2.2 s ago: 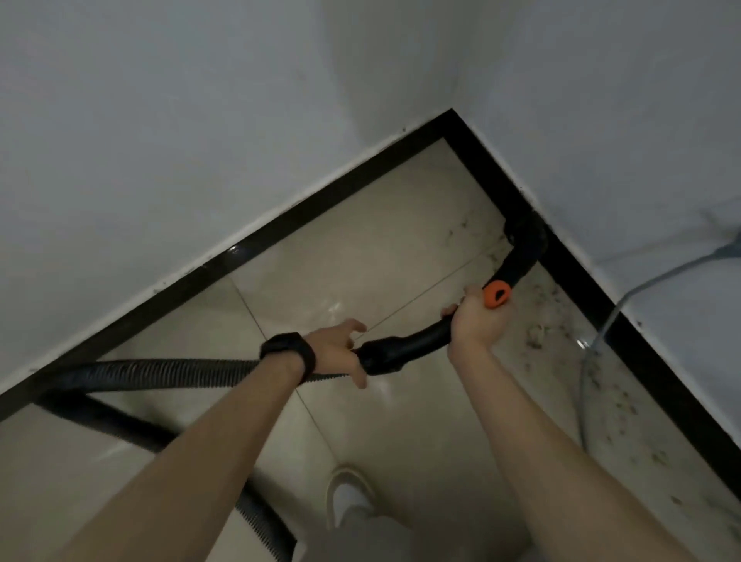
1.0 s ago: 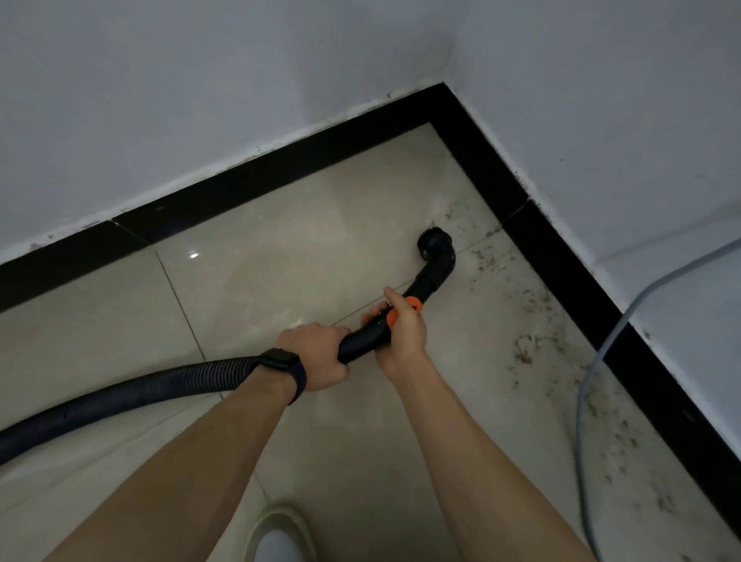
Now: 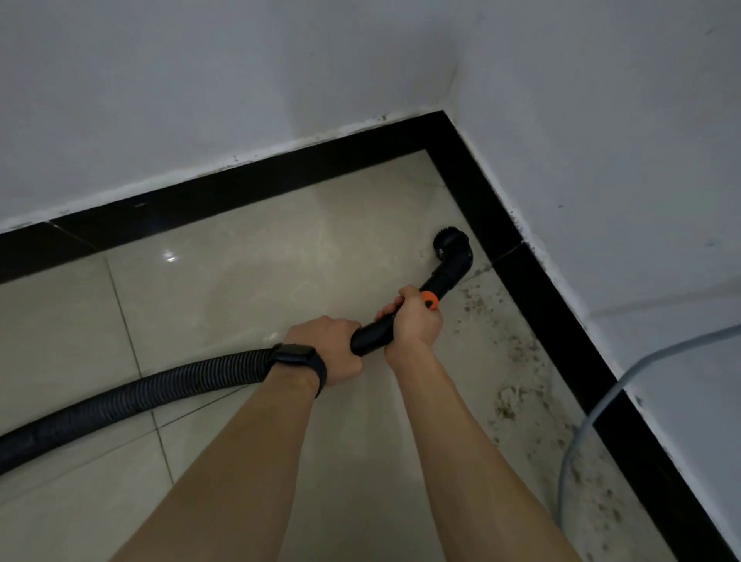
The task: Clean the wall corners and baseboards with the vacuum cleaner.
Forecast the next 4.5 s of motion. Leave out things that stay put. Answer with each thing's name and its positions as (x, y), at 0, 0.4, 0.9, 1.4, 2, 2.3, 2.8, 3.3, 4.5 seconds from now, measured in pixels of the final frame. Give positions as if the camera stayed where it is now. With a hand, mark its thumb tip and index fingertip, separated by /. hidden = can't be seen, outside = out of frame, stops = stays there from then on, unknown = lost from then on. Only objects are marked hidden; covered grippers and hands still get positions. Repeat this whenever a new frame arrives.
black vacuum hose with brush nozzle and orange ring: (379, 333) (397, 315) (390, 310) (301, 353) (373, 326) (403, 311) (379, 328) (317, 376) (394, 348)
left hand: (355, 358)/(352, 349) (375, 334)/(370, 328) (368, 339)/(364, 333) (281, 381)/(274, 375) (353, 353)/(347, 347) (383, 342)/(378, 337) (365, 361)/(355, 358) (301, 406)/(293, 395) (373, 376)/(369, 366)
right hand: (395, 297)/(401, 295) (414, 280)/(417, 280) (402, 267)/(413, 270) (330, 302)/(348, 308) (388, 283)/(402, 285) (415, 270)/(423, 270) (399, 282)/(414, 286) (352, 323)/(370, 329) (418, 303)/(432, 310)

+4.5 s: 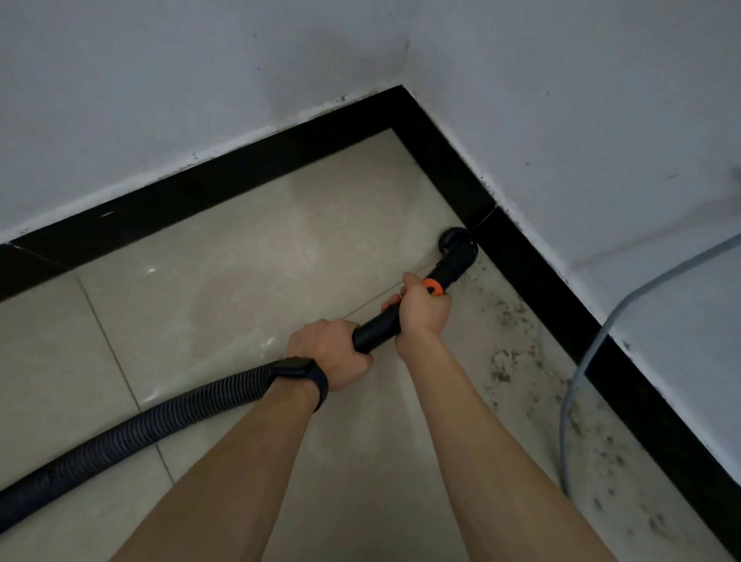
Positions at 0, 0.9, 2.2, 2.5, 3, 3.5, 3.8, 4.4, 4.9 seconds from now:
black vacuum hose with brush nozzle and orange ring: (382, 327) (383, 309) (254, 395) (262, 425) (339, 380) (372, 350) (389, 336) (387, 349) (330, 386)
left hand: (364, 356)/(359, 348) (382, 357)/(371, 355) (234, 427)/(226, 421) (235, 458)/(225, 446) (315, 414)/(305, 406) (352, 385)/(341, 379) (374, 372)/(360, 367) (370, 390)/(355, 387) (306, 425)/(294, 417)
right hand: (401, 279)/(415, 285) (397, 259)/(405, 262) (280, 350)/(293, 345) (295, 381)/(309, 381) (365, 334)/(376, 338) (396, 305)/(401, 309) (415, 291)/(419, 296) (401, 298)/(411, 301) (359, 343)/(367, 343)

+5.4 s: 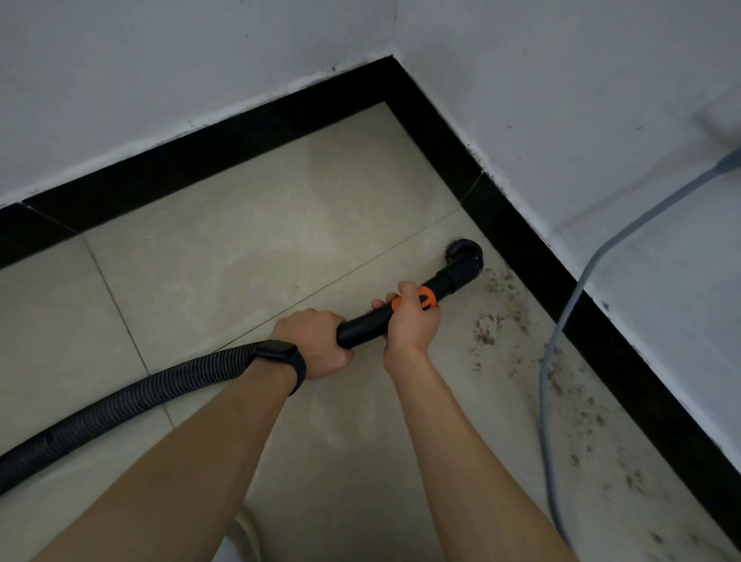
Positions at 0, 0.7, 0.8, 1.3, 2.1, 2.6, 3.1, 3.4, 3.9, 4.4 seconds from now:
black vacuum hose with brush nozzle and orange ring: (370, 324) (390, 304) (387, 302) (371, 278) (334, 362) (359, 397) (365, 341) (371, 334) (394, 314) (397, 314)
left hand: (346, 352)/(341, 342) (367, 321)/(358, 302) (366, 318)/(357, 303) (353, 306)/(347, 294) (302, 382)/(299, 367) (325, 415)/(323, 397) (336, 367)/(331, 356) (349, 358)/(344, 350) (385, 355)/(383, 343) (394, 361)/(384, 352)
right hand: (396, 288)/(404, 291) (418, 270)/(423, 271) (417, 269)/(422, 271) (404, 239)/(411, 248) (386, 329)/(389, 343) (406, 364)/(411, 374) (398, 297)/(406, 307) (410, 291)/(417, 300) (431, 262)/(442, 275) (433, 265)/(447, 280)

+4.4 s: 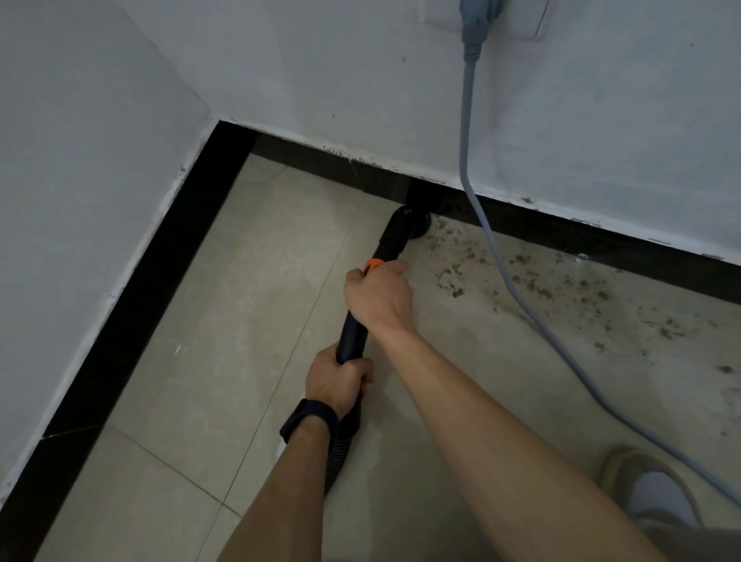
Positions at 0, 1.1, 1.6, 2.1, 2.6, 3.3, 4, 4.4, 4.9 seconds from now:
black vacuum hose with brush nozzle and orange ring: (354, 331) (331, 386) (352, 354) (359, 332) (362, 332) (370, 333) (375, 337) (345, 375) (345, 410)
left hand: (371, 374)/(363, 370) (334, 435)/(334, 416) (360, 399)/(356, 387) (371, 377)/(364, 372) (373, 378)/(369, 372) (378, 381)/(372, 375) (380, 388)/(375, 378) (341, 428)/(338, 418) (335, 451)/(335, 442)
right hand: (359, 269)/(384, 269) (348, 322)/(371, 329) (367, 290)/(392, 296) (368, 266)/(394, 273) (375, 266)/(400, 272) (387, 265)/(410, 275) (397, 271)/(423, 281) (372, 313)/(395, 326) (375, 347)/(392, 360)

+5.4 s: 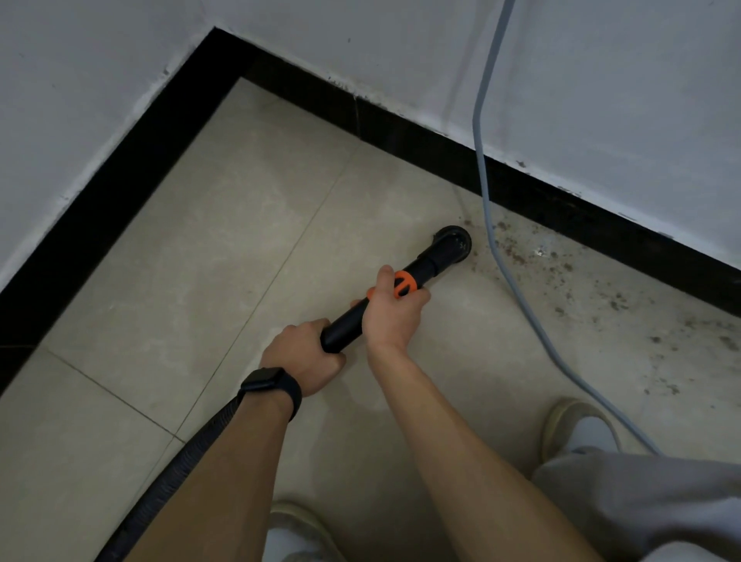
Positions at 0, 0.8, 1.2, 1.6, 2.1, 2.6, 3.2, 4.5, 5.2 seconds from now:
black vacuum hose with brush nozzle and orange ring: (350, 324) (378, 294) (356, 277) (337, 340) (374, 332) (376, 309) (392, 285) (374, 350) (335, 295)
left hand: (333, 357)/(328, 352) (364, 321)/(356, 316) (344, 307)/(331, 297) (313, 364)/(308, 339) (346, 356)/(339, 333) (362, 332)/(349, 319) (386, 318)/(374, 310) (354, 379)/(346, 363) (324, 334)/(309, 321)
right hand: (387, 268)/(396, 282) (409, 237)/(420, 248) (380, 223)/(394, 229) (378, 296)/(389, 305) (402, 290)/(414, 292) (409, 262)/(420, 267) (428, 226)/(448, 245) (420, 303)/(433, 326) (347, 243)/(366, 245)

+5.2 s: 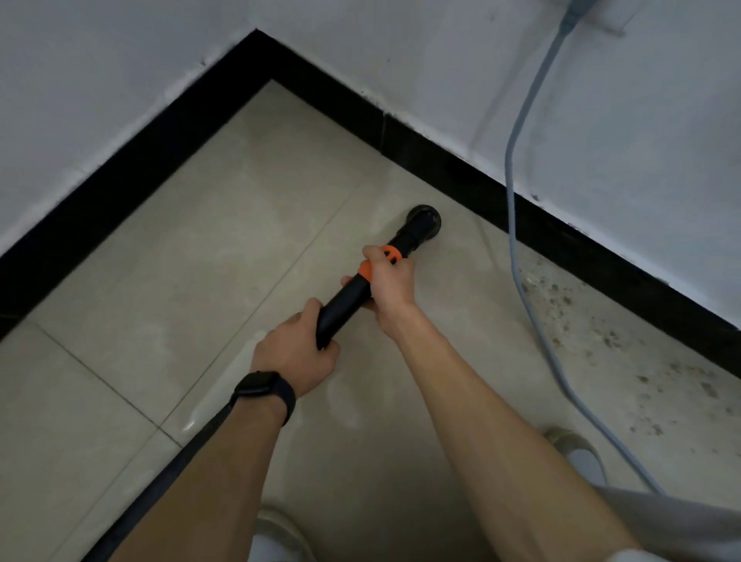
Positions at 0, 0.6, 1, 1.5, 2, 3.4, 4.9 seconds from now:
black vacuum hose with brush nozzle and orange ring: (346, 301) (181, 177) hidden hidden hidden hidden hidden
left hand: (331, 339)/(319, 325) (150, 262)/(132, 247) unknown
right hand: (364, 252)/(381, 256) (203, 66)/(201, 101) unknown

